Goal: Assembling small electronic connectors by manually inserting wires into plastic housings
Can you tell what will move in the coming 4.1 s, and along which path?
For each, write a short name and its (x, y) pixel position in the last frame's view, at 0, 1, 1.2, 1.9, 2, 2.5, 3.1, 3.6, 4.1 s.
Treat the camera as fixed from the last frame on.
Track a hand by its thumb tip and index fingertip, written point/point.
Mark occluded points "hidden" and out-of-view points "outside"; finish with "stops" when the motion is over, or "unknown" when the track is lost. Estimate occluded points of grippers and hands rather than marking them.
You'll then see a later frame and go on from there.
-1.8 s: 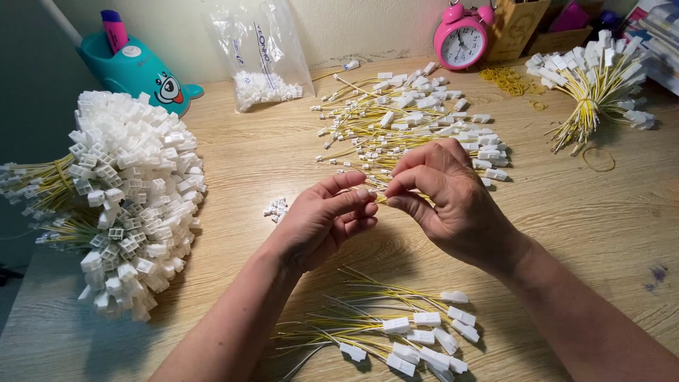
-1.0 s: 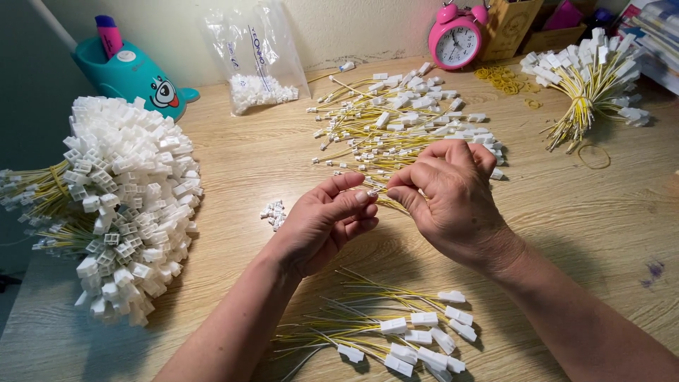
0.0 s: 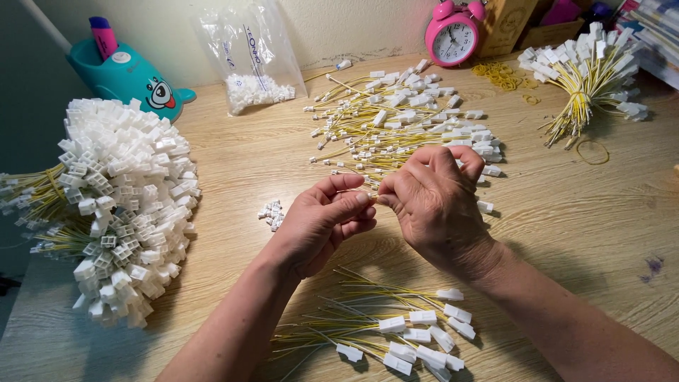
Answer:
yellow and white wire pair with white connector: (405, 196) (399, 210) (399, 210) (399, 210) (399, 210) (399, 210) (399, 210) (399, 210) hidden
yellow and white wire pair with white connector: (407, 291) (407, 291) (407, 291) (406, 291) (408, 268) (388, 215) (397, 220) (395, 223) (373, 229)
left hand: (362, 198)/(360, 182) (345, 183)/(349, 170) (341, 187)/(349, 170) (343, 187)/(351, 172) (340, 182)/(346, 169) (303, 191)/(336, 208) (330, 214)/(342, 209) (338, 224)/(341, 215) (350, 227)/(351, 219)
right hand: (376, 188)/(390, 195) (422, 271)/(421, 261) (445, 303)/(438, 285) (441, 300)/(450, 298) (445, 285)/(452, 283) (427, 233)/(435, 224) (436, 234)/(442, 228) (436, 234)/(438, 226) (348, 234)/(349, 237)

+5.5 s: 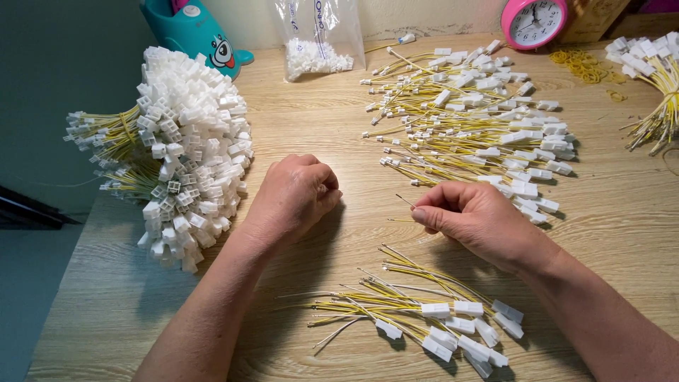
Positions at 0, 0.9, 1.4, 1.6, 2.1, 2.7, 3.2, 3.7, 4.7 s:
yellow and white wire pair with white connector: (426, 214) (441, 207) (445, 205) (445, 207) (445, 210) (445, 215) (443, 213) (433, 195) (438, 203)
tiny white plastic housing: hidden (397, 198) (400, 202) (398, 202) (402, 207) (406, 214) (406, 209) (391, 195) (406, 209)
left hand: (334, 197)/(331, 191) (392, 201)/(398, 189) (396, 202)/(397, 184) (395, 202)/(396, 184) (402, 207)/(400, 186) (407, 214)/(404, 189) (407, 210)/(404, 184) (387, 199)/(386, 179) (398, 209)/(402, 190)
right hand: (413, 212)/(413, 209) (423, 205)/(420, 202) (429, 206)/(425, 204) (431, 205)/(428, 207) (430, 207)/(429, 215) (430, 212)/(434, 222) (426, 209)/(424, 216) (434, 206)/(423, 202) (431, 211)/(443, 231)

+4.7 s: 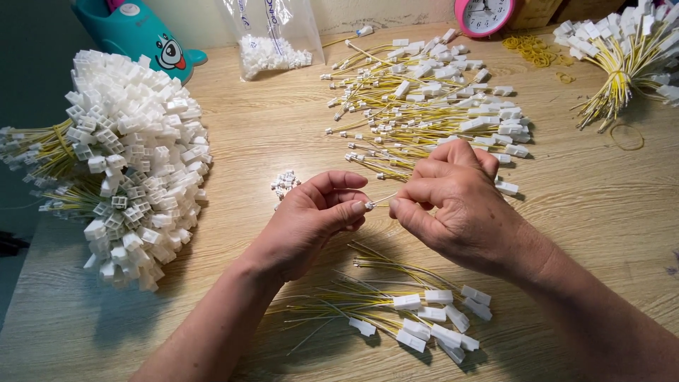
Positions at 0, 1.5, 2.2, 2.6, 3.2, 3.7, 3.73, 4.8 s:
yellow and white wire pair with white connector: (401, 195) (400, 191) (399, 187) (414, 184) (409, 189) (409, 189) (409, 189) hidden
yellow and white wire pair with white connector: (426, 271) (426, 271) (426, 271) (426, 271) (422, 271) (443, 215) (440, 199) (382, 192)
tiny white plastic housing: (369, 205) (373, 202) (374, 203) (379, 178) hidden hidden hidden hidden
left hand: (361, 206)/(364, 185) (369, 206)/(368, 185) (369, 208)/(368, 186) (344, 182)/(339, 155) (368, 211)/(376, 199) (348, 183)/(356, 175) (343, 179)/(353, 174) (325, 160)/(334, 167)
right hand: (392, 205)/(406, 224) (386, 200)/(391, 211) (379, 202)/(387, 210) (410, 176)/(403, 158) (473, 292)/(463, 279) (483, 250)/(485, 247) (482, 243)/(483, 240) (416, 201)/(407, 202)

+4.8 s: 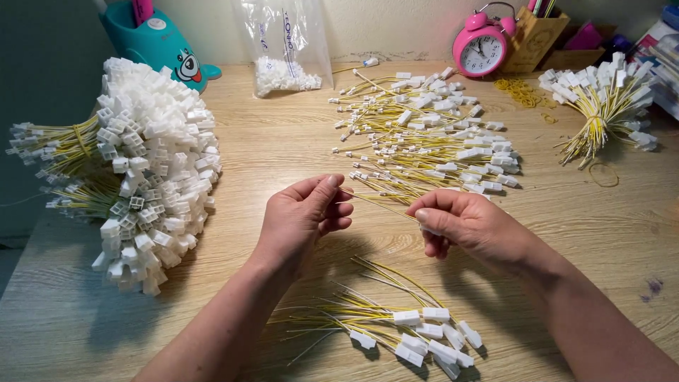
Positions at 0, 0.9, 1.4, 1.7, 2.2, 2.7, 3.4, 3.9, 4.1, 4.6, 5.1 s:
yellow and white wire pair with white connector: (390, 208) (380, 211) (388, 212) (388, 215) (396, 206) (381, 212) (380, 219) (382, 221) (385, 219) (398, 210) (403, 207)
left hand: (338, 175)/(344, 182) (364, 192)/(366, 198) (341, 178)/(343, 176) (339, 181)/(343, 179) (334, 179)/(337, 179) (351, 189)/(354, 190) (283, 169)/(288, 160) (306, 207)/(303, 206) (307, 207)/(306, 204) (355, 199)/(355, 189) (354, 199)/(359, 190)
right hand: (419, 219)/(410, 219) (405, 224)/(405, 236) (415, 226)/(414, 241) (416, 231)/(416, 243) (434, 204)/(423, 218) (377, 216)/(375, 220) (376, 216)/(374, 218) (375, 219)/(371, 216) (378, 218)/(375, 215) (386, 210)/(381, 214) (389, 202)/(384, 213)

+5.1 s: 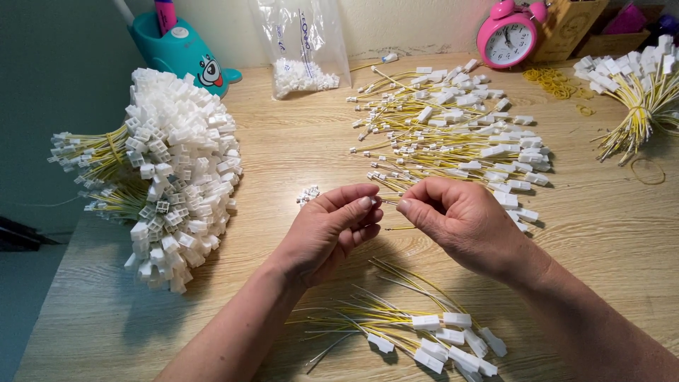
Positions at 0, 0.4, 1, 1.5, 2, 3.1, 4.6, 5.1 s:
yellow and white wire pair with white connector: (418, 210) (419, 213) (417, 216) (419, 216) (421, 215) (429, 222) stops
tiny white plastic housing: (373, 201) (374, 202) (386, 208) (389, 211) (384, 207) (390, 223) stops
left hand: (369, 201)/(375, 192) (374, 207)/(376, 189) (386, 214)/(381, 185) (388, 211)/(380, 190) (380, 209)/(372, 185) (387, 224)/(384, 190) (385, 220)/(382, 188) (390, 226)/(385, 192)
right hand: (405, 205)/(400, 216) (406, 208)/(404, 220) (396, 210)/(397, 215) (388, 212)/(387, 215) (407, 213)/(408, 224) (410, 224)/(416, 233) stops

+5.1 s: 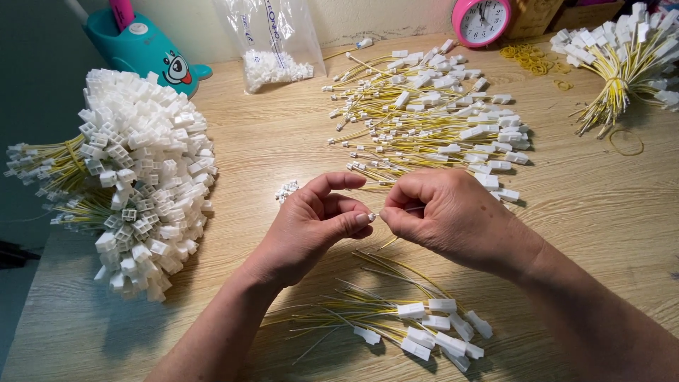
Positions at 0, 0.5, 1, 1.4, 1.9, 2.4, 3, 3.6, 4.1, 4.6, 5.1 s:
yellow and white wire pair with white connector: (407, 211) (407, 201) (396, 197) (395, 204) (394, 197) (396, 197) (397, 200) (397, 199) (397, 201) (396, 202) (393, 187)
tiny white plastic housing: (371, 216) (364, 206) (364, 207) (357, 200) (359, 203) (360, 205) (363, 209) (361, 208) (362, 210) (369, 209) (346, 187)
left hand: (369, 217)/(363, 183) (356, 207)/(353, 179) (356, 209)/(353, 182) (351, 204)/(346, 179) (350, 206)/(347, 179) (350, 207)/(350, 181) (354, 211)/(353, 183) (352, 209)/(354, 182) (354, 212)/(355, 183) (360, 212)/(358, 184) (305, 174)/(306, 156)
right hand: (385, 215)/(396, 223) (382, 204)/(380, 204) (385, 199)/(378, 186) (375, 219)/(375, 216) (378, 201)/(383, 200) (380, 200)/(384, 202) (379, 204)/(386, 208) (380, 200)/(386, 207) (379, 203)/(387, 209) (373, 205)/(384, 209) (408, 167)/(396, 164)

